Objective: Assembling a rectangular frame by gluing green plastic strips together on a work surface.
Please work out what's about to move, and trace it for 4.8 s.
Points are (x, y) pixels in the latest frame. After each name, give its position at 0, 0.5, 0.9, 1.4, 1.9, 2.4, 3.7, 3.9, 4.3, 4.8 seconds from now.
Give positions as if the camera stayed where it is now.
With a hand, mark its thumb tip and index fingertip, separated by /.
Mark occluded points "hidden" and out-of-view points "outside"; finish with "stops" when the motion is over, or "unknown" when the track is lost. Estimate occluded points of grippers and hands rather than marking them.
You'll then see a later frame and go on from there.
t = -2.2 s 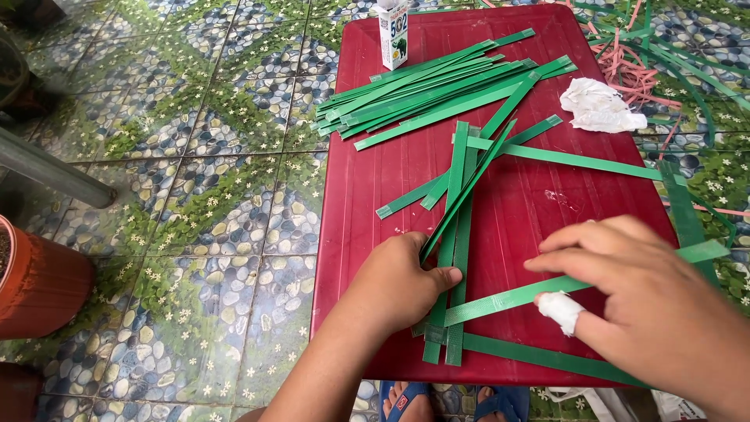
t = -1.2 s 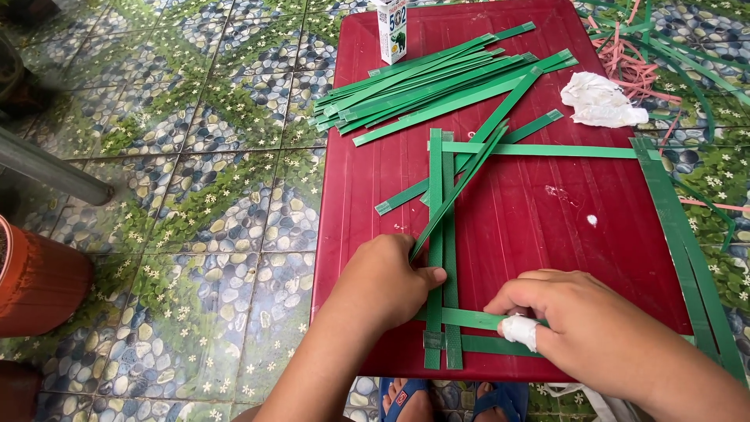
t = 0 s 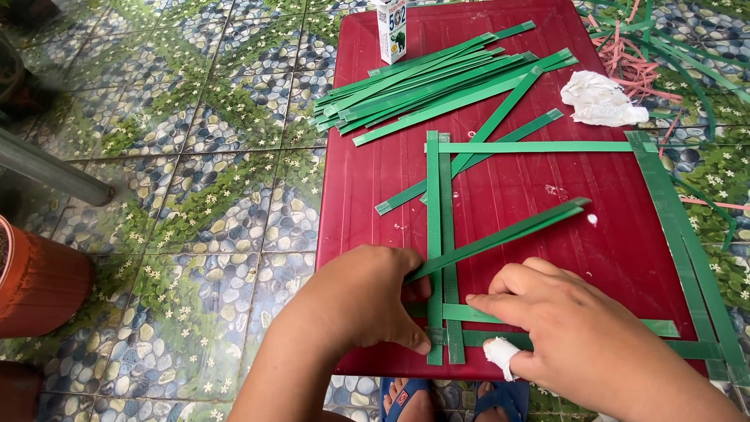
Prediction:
light green plastic strip: (533, 318) (531, 312) (525, 302) (527, 301) (527, 308) stops
bright green plastic strip: (492, 241) (496, 252) (495, 252) (504, 246) stops
dark green plastic strip: (492, 239) (497, 250) (497, 250) (505, 243) (510, 245) stops
left hand: (417, 355)/(414, 306) (420, 353)/(406, 309) (411, 321)/(402, 305) (414, 319)/(403, 300) (415, 320)/(413, 298) (418, 305)/(414, 293) stops
right hand: (515, 351)/(472, 302) (508, 355)/(474, 300) (523, 323)/(480, 291) (517, 324)/(481, 292) (507, 325)/(471, 295) (510, 327)/(474, 288) (515, 318)/(484, 292) (517, 318)/(484, 289) (520, 321)/(488, 297) (519, 320)/(487, 296)

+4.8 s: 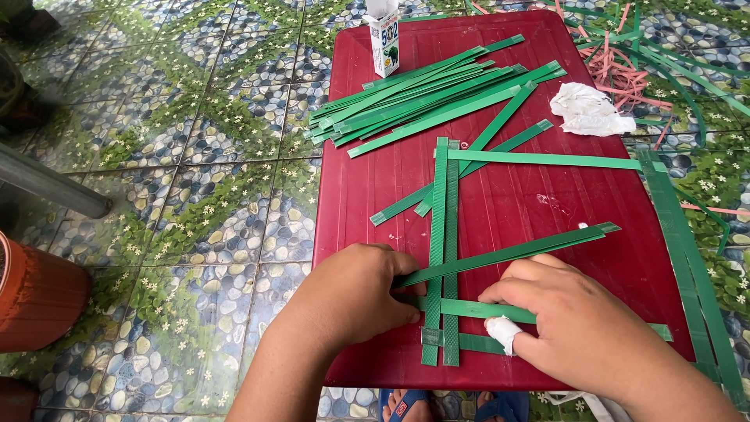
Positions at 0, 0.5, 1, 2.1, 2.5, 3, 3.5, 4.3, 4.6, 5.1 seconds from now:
green plastic strip frame: (559, 254) (559, 254) (559, 254) (559, 254) (559, 254) (559, 254) (559, 254) (559, 254) (546, 255) (531, 251)
bright green plastic strip: (500, 257) (495, 217) (552, 238) (531, 226) (530, 226) (540, 257) (551, 275) (548, 273) (543, 274) (533, 270)
dark green plastic strip: (503, 254) (496, 213) (534, 227) (403, 128) (430, 152) (437, 148) (465, 153) (476, 145) (472, 154) (479, 189)
left hand: (411, 316)/(406, 308) (417, 294)/(417, 284) (450, 282)/(454, 287) (359, 219)/(373, 221) (396, 242)/(383, 254) (424, 248)/(403, 252) (441, 255)/(422, 259) (444, 257)/(429, 264) (439, 258)/(426, 266) (435, 264)/(417, 268)
right hand: (513, 328)/(482, 304) (528, 289)/(511, 259) (592, 220)/(579, 225) (646, 199)/(639, 193) (644, 205)/(636, 196) (685, 261)/(671, 257) (691, 286)/(689, 291) (703, 267)/(704, 282) (708, 273)/(686, 262) (703, 268)/(671, 255)

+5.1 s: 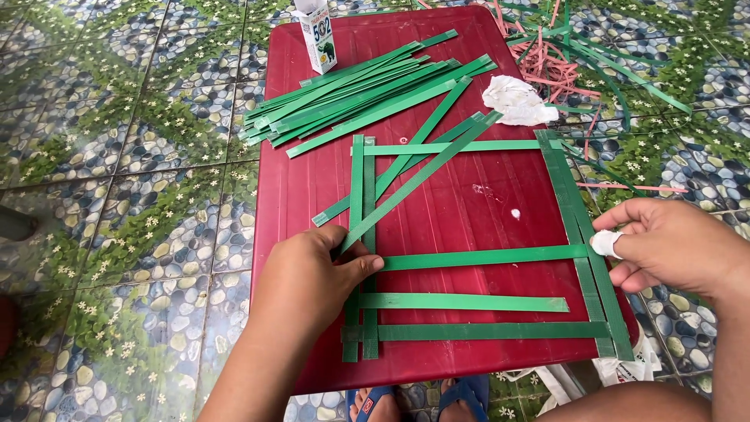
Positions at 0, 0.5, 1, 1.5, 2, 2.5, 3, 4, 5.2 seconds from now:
light green plastic strip: (443, 301) (443, 301) (443, 301) (443, 301) (443, 301) (443, 301) (434, 309) (437, 319) (436, 305)
bright green plastic strip: (469, 258) (462, 260) (463, 264) (464, 267) (465, 276) (465, 288) (464, 290) (461, 290) (456, 274)
dark green plastic strip: (415, 183) (395, 169) (382, 171) (382, 179) (383, 185) (383, 202) (400, 219) (400, 226) (401, 215)
left hand: (377, 260)/(359, 266) (351, 251)/(347, 250) (346, 257)/(341, 257) (347, 261)/(339, 261) (344, 271)/(330, 272) (339, 280)/(327, 278) (352, 310)/(342, 255) (337, 302)/(329, 259) (340, 291)/(339, 276)
right hand: (621, 243)/(596, 233) (599, 240)/(598, 241) (597, 235)/(602, 238) (596, 235)/(603, 241) (604, 236)/(606, 248) (597, 240)/(614, 262) (445, 332)/(422, 303) (424, 349)/(416, 314) (443, 326)/(420, 295)

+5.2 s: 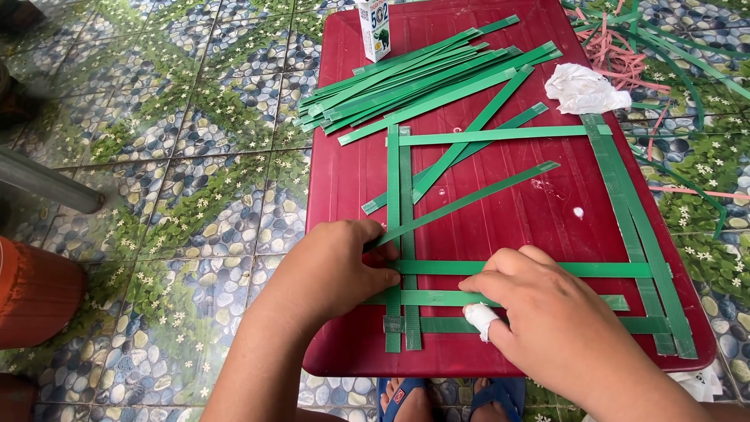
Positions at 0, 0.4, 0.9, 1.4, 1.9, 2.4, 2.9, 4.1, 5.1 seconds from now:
dark green plastic strip: (457, 206) (461, 216) (460, 218) (460, 219) (474, 205) (495, 229) (500, 231) (567, 221) (490, 264)
left hand: (391, 279)/(389, 264) (386, 284)/(384, 278) (380, 286)/(382, 283) (382, 285)/(381, 284) (384, 247)/(375, 263) (410, 256)/(426, 229) (370, 233)/(359, 245) (372, 233)/(365, 250) (371, 263)/(368, 252)
right hand: (493, 323)/(469, 290) (486, 307)/(474, 274) (491, 320)/(466, 285) (493, 321)/(468, 282) (667, 170)/(637, 160) (613, 215)/(592, 205) (625, 222)/(612, 224) (729, 179)/(708, 180) (587, 257)/(587, 256)

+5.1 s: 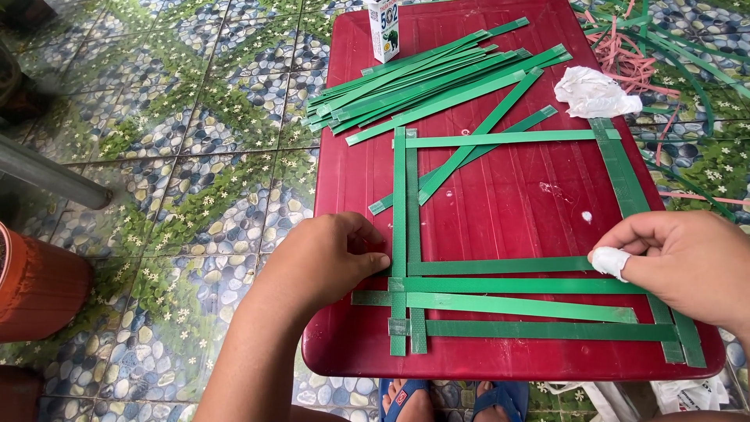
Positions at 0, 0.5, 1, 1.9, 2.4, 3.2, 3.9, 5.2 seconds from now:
dark green plastic strip: (498, 266) (498, 267) (507, 265) (516, 266) (523, 270) stops
left hand: (379, 263)/(377, 251) (378, 266)/(380, 252) (374, 266)/(384, 251) (381, 255)/(390, 251) (518, 294)/(527, 250) (669, 351)/(639, 267) (674, 354)/(655, 273) (665, 358)/(652, 281)
right hand: (597, 260)/(596, 260) (599, 261)/(595, 259) (639, 255)/(634, 250) (661, 239)/(665, 234) (676, 244)/(663, 242) (674, 241)/(665, 252) stops

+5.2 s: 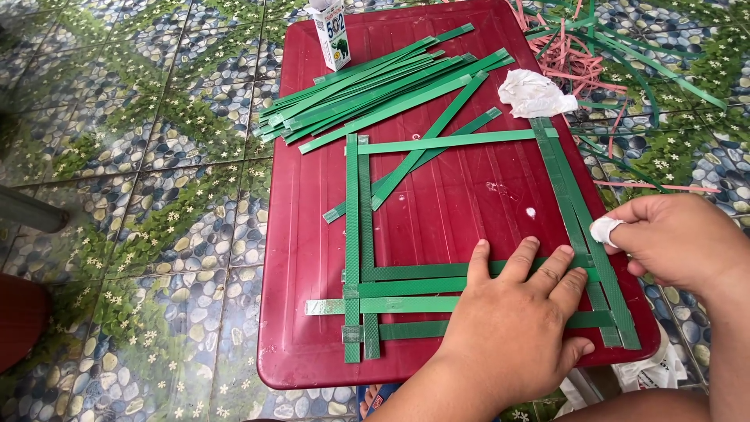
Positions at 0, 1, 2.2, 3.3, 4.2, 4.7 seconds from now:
green plastic strip frame: (475, 232) (476, 233) (473, 233) (473, 233) (464, 229) (448, 211)
light green plastic strip: (441, 305) (441, 305) (441, 305) (433, 307) (450, 283) (427, 239)
left hand: (594, 342)/(583, 268) (603, 336)/(594, 257) (333, 217)/(332, 212) (342, 233)/(334, 226) (343, 251)/(330, 258) (329, 239)/(342, 221)
right hand: (604, 229)/(601, 237) (604, 221)/(604, 227) (553, 220)/(539, 209) (501, 321)/(479, 306) (503, 298)/(501, 294) (474, 275)/(464, 228)

